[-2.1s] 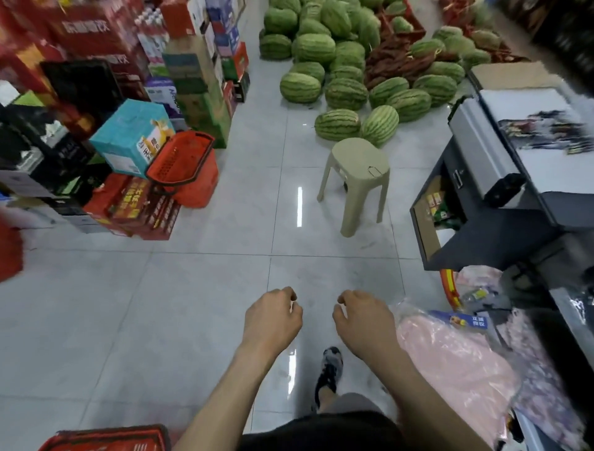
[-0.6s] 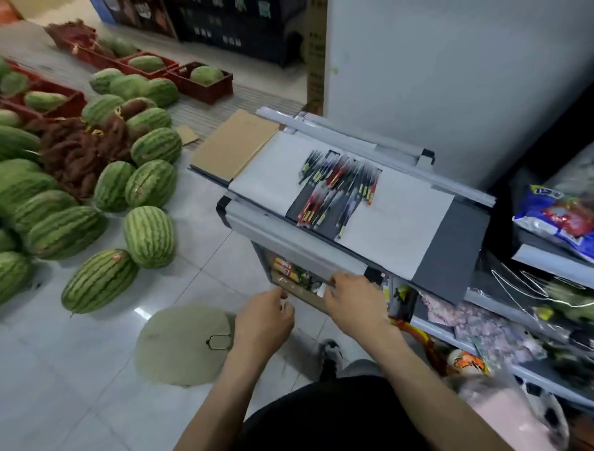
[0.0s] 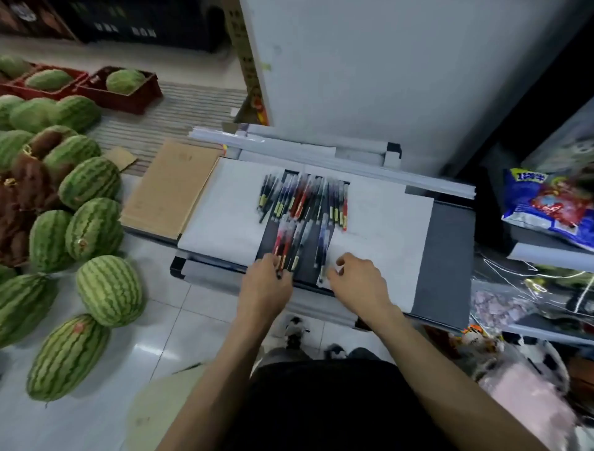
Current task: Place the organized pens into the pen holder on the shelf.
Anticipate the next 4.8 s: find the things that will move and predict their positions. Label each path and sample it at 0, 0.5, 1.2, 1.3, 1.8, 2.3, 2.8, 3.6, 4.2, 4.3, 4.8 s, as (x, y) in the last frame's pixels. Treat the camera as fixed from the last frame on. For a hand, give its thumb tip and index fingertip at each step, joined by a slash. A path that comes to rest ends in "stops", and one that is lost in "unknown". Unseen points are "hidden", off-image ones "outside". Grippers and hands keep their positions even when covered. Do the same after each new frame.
bunch of capped gel pens: (289, 244) (291, 237) (286, 234) (286, 232) (280, 224) (277, 196) (287, 196) (316, 200) (326, 212) stops
bunch of capped gel pens: (330, 228) (330, 231) (333, 232) (333, 229) (342, 200) (340, 194) (343, 195) (356, 204) (370, 225) (367, 226) (364, 219)
left hand: (283, 271)/(279, 268) (304, 249)/(279, 232) (287, 249)/(281, 236) (285, 245)/(280, 237) (273, 228)/(279, 232) (280, 200)/(277, 200) (300, 195)/(293, 202) (326, 206)/(315, 211) (337, 206)/(323, 220) (337, 211)/(325, 221) (333, 210)/(324, 225)
right hand: (333, 266)/(339, 266) (312, 241)/(321, 246) (322, 236)/(330, 241) (326, 233)/(335, 236) (329, 201)/(354, 207) (331, 209)/(347, 203) (337, 197)/(349, 203) (340, 191)/(342, 205) (349, 203)/(351, 224) (346, 207)/(353, 225) (346, 203)/(350, 220)

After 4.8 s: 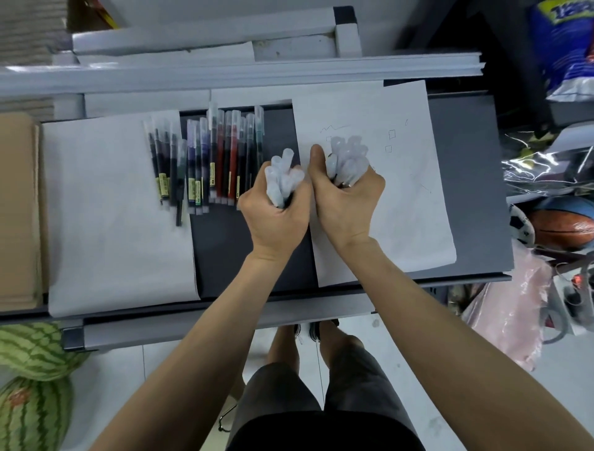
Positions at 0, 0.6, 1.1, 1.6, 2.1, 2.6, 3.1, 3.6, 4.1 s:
bunch of capped gel pens: (282, 183) (304, 170) (552, 342) outside outside outside outside outside outside
bunch of capped gel pens: (346, 166) (415, 193) outside outside outside outside outside outside outside
left hand: (294, 171)/(287, 200) (336, 169)/(324, 192) (588, 363)/(554, 374) outside outside outside outside outside outside
right hand: (314, 151)/(331, 182) (374, 181)/(396, 219) outside outside outside outside outside outside outside

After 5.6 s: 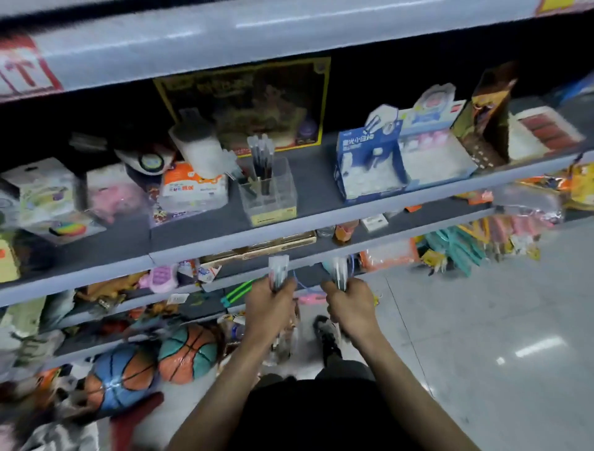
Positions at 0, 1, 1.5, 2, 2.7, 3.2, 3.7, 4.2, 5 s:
bunch of capped gel pens: (278, 277) (208, 187) (197, 190) (225, 173) (239, 182) (241, 184) (243, 185) (243, 185) hidden
bunch of capped gel pens: (340, 278) (303, 139) (291, 127) (285, 135) (281, 147) (276, 153) (276, 153) (276, 153) hidden
left hand: (292, 280)/(290, 297) (219, 171)/(220, 186) (204, 172)/(216, 183) (227, 158)/(239, 177) (244, 169)/(236, 168) (244, 170)/(242, 165) (235, 188)/(235, 187) (185, 389)/(189, 385) outside
right hand: (325, 283)/(329, 297) (284, 132)/(296, 138) (272, 127)/(276, 130) (265, 131)/(276, 152) (266, 137)/(274, 136) (279, 136)/(274, 129) (273, 164)/(269, 161) (226, 335)/(227, 322) outside

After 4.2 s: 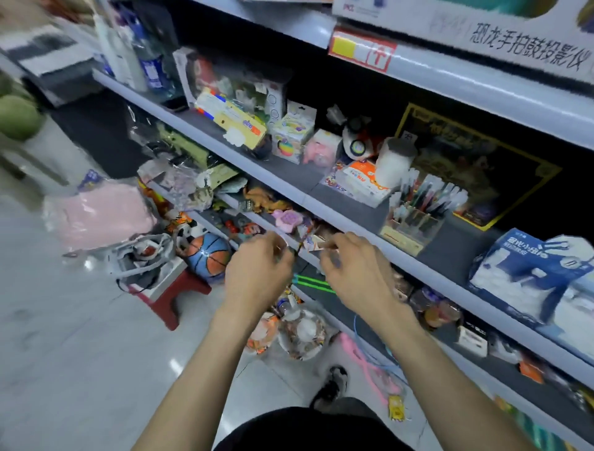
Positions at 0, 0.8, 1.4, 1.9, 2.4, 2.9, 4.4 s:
left hand: (288, 249)/(285, 254) (139, 349)/(145, 349) outside/(9, 358) outside outside outside outside
right hand: (325, 251)/(329, 249) (165, 325)/(171, 321) (40, 326)/(52, 324) outside outside outside outside

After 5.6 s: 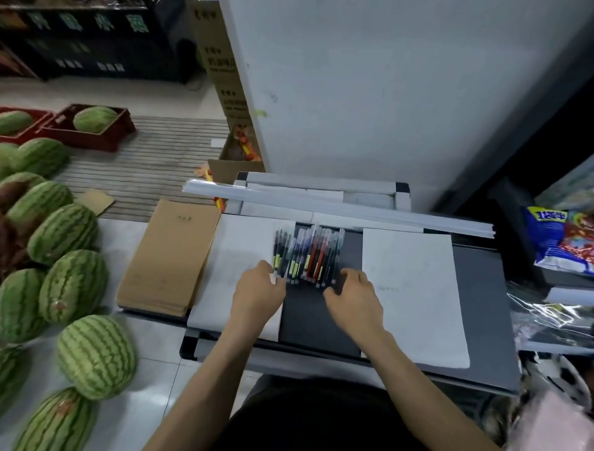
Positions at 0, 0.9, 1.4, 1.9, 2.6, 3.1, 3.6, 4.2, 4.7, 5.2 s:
bunch of blue and black pens: (290, 253) (290, 243) (290, 241) (294, 246) (289, 244) (288, 248) (302, 254) (297, 260) (298, 247) (308, 257)
bunch of red and black pens: (321, 256) (323, 243) (331, 246) (330, 245) (341, 238) (346, 242) (341, 251) (340, 253) (336, 241) (354, 267)
left hand: (278, 275)/(270, 270) (306, 261)/(274, 245) (298, 265)/(276, 249) (293, 266)/(278, 253) (287, 254)/(281, 251) (293, 250)/(288, 260) (309, 252)/(298, 271) (302, 249)/(297, 270) (304, 249)/(300, 257) (317, 270)/(308, 274)
right hand: (330, 286)/(343, 271) (312, 263)/(345, 240) (329, 269)/(343, 253) (334, 261)/(343, 256) (338, 248)/(342, 248) (325, 239)/(337, 258) (328, 250)/(340, 266) (326, 248)/(335, 266) (321, 240)/(329, 253) (339, 268)/(349, 290)

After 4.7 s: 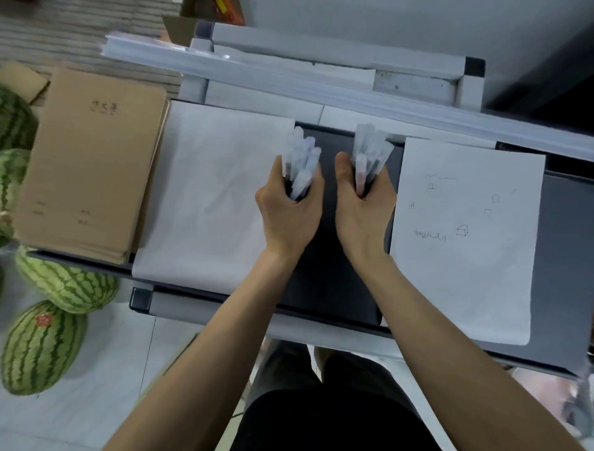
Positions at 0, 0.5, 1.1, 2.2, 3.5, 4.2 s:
bunch of blue and black pens: (299, 167) (318, 190) (502, 377) outside outside outside
bunch of red and black pens: (368, 162) (404, 216) outside outside outside outside
left hand: (308, 170)/(302, 184) (332, 215)/(317, 221) (505, 414)/(479, 403) outside outside outside
right hand: (340, 158)/(352, 181) (374, 215)/(388, 254) outside outside outside outside

